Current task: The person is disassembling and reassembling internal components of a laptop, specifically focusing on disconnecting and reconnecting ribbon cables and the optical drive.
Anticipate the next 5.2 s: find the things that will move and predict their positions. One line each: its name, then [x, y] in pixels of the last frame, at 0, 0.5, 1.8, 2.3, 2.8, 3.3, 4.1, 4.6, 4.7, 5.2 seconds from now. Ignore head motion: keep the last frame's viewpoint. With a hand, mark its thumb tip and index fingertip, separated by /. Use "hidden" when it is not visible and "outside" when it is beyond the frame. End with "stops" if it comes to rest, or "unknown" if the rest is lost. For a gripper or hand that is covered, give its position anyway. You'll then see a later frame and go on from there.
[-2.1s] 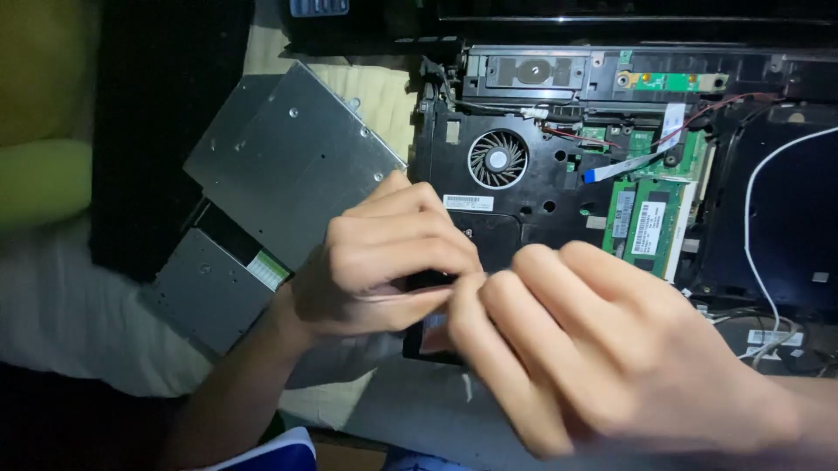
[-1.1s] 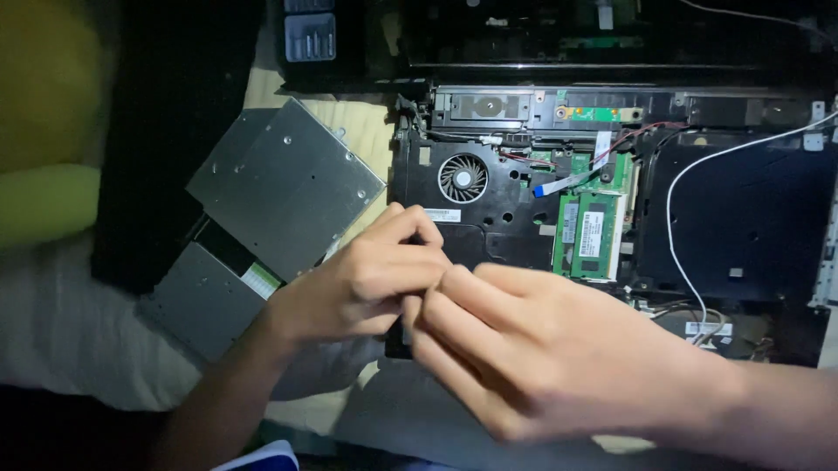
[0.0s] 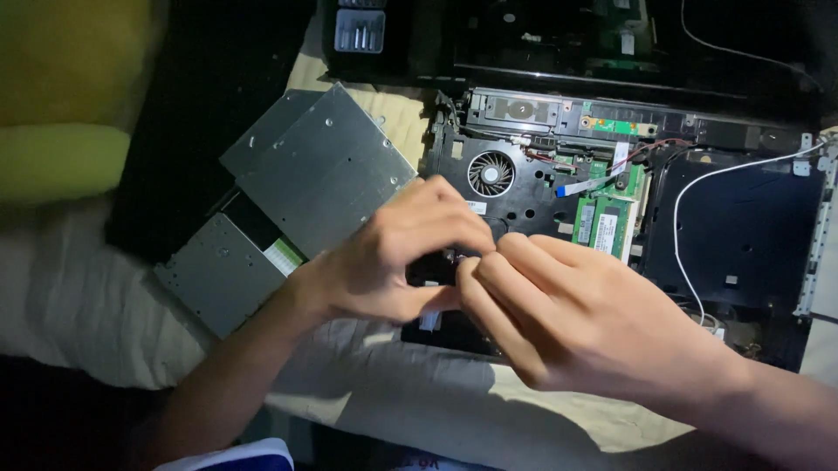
small white screwdriver: hidden hidden [463, 253] [462, 252] [462, 251] [449, 265] [536, 266] stops
left hand: [487, 293]/[490, 258] [445, 269]/[445, 283] [488, 281]/[473, 248] [470, 257]/[463, 270] [384, 219]/[409, 187] [372, 208]/[406, 200] [430, 199]/[460, 205] [470, 238]/[492, 232] stops
right hand: [460, 287]/[483, 273] [453, 290]/[439, 266] [474, 258]/[499, 261] [484, 272]/[484, 262] [477, 262]/[486, 281] [512, 273]/[482, 301] [544, 280]/[562, 270] [545, 287]/[564, 273] [548, 288]/[563, 268] [547, 278]/[577, 285]

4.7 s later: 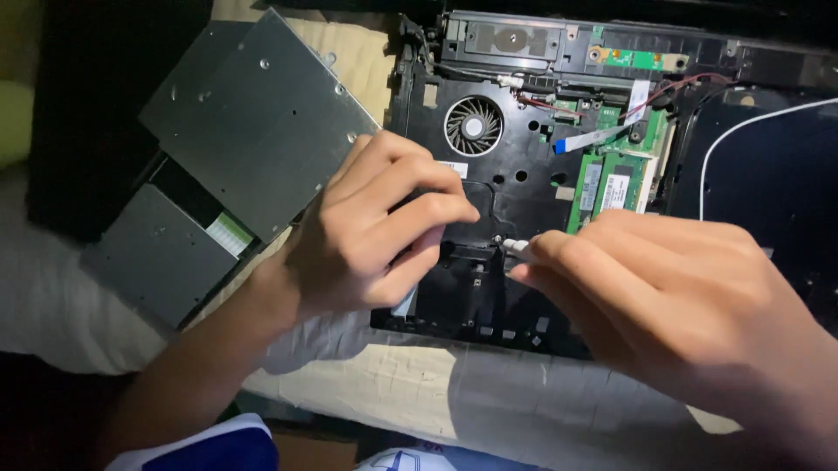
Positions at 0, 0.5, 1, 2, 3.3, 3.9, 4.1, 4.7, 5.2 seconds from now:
left hand: [436, 214]/[463, 210] [443, 216]/[466, 206] [432, 201]/[458, 200] [438, 209]/[465, 208] [525, 266]/[533, 271] [542, 272]/[518, 283] [518, 252]/[529, 275] [545, 282]/[530, 254] [538, 298]/[503, 265]
right hand: [527, 276]/[546, 253] [526, 264]/[562, 272] [519, 252]/[574, 285] [509, 270]/[510, 285] [604, 309]/[574, 358] [560, 303]/[564, 312] [587, 320]/[552, 321] [576, 277]/[573, 297] [539, 276]/[557, 314]

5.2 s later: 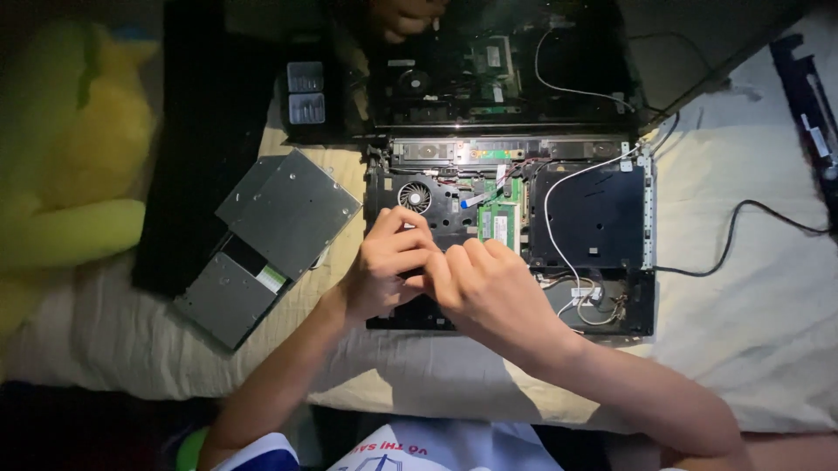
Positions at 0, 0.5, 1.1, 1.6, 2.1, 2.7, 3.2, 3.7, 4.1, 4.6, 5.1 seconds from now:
left hand: [445, 280]/[434, 271] [444, 264]/[442, 266] [442, 269]/[447, 252] [452, 268]/[434, 257] [445, 285]/[441, 270] [432, 258]/[444, 273] [439, 268]/[454, 256] [436, 271]/[441, 271] [441, 274]/[457, 249] [433, 260]/[439, 260] [424, 259]/[444, 258]
right hand: [448, 271]/[456, 287] [450, 275]/[454, 293] [453, 268]/[462, 295] [462, 258]/[464, 287] [463, 270]/[466, 289] [451, 278]/[453, 276] [448, 274]/[455, 304] [444, 272]/[435, 280] [451, 269]/[453, 293] [411, 272]/[458, 293] [459, 265]/[452, 288]

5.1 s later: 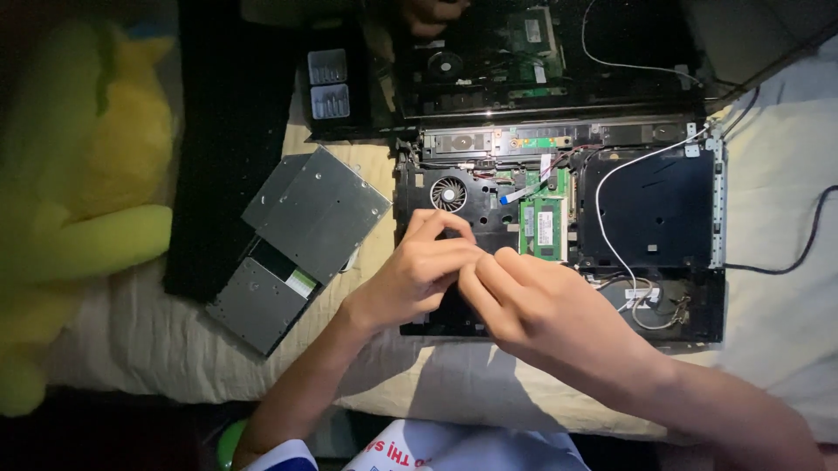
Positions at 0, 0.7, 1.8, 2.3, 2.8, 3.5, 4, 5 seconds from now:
left hand: [461, 261]/[484, 261] [464, 255]/[479, 266] [457, 258]/[470, 262] [471, 262]/[476, 250] [448, 259]/[475, 256] [392, 200]/[432, 183] [427, 157]/[448, 149] [525, 136]/[530, 133]
right hand: [504, 271]/[496, 297] [453, 272]/[504, 298] [462, 261]/[496, 295] [490, 261]/[483, 275] [494, 268]/[504, 281] [466, 291]/[478, 263] [499, 267]/[490, 269] [753, 284]/[766, 280]

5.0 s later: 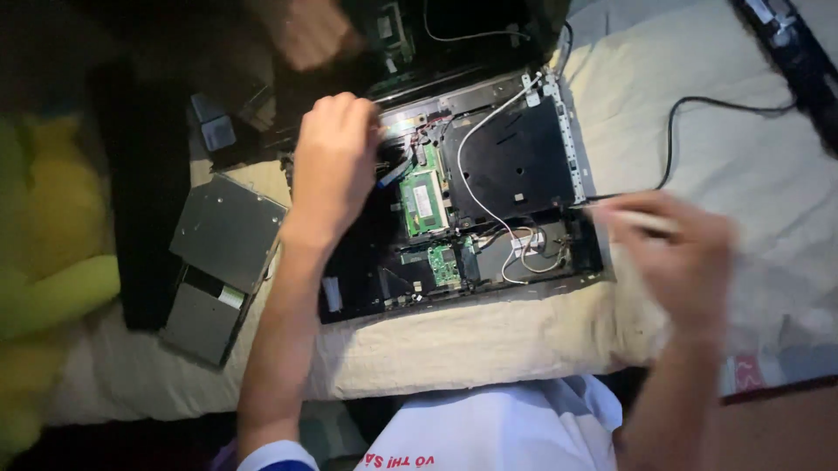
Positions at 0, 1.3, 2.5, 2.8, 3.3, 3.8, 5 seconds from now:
silver optical drive with extended tray: [220, 266] [244, 251] [404, 214] [508, 165] [495, 166] [483, 174] [490, 174]
small white screwdriver: [639, 221] [753, 249] [720, 247] [718, 244] [662, 215] hidden hidden
left hand: [374, 127]/[372, 124] [274, 305]/[173, 255] [390, 301]/[328, 240] [467, 233]/[439, 171] [386, 195]/[381, 178] [421, 227]/[414, 185] [413, 223]/[387, 161]
right hand: [599, 213]/[608, 206] [738, 232]/[744, 234] [727, 236]/[713, 235] [740, 234]/[714, 235] [660, 183]/[661, 175] [437, 131]/[432, 111] [441, 134]/[454, 135]

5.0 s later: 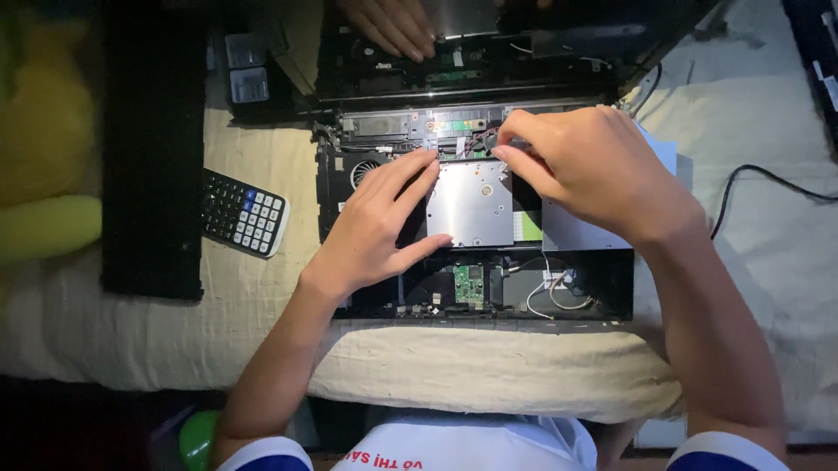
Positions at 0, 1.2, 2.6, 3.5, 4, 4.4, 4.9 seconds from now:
right hand: [508, 150]/[520, 154] [492, 171]/[492, 140] [496, 151]/[514, 134] [513, 169]/[487, 138] [500, 137]/[512, 139] [511, 170]/[478, 146] [518, 168]/[488, 144]

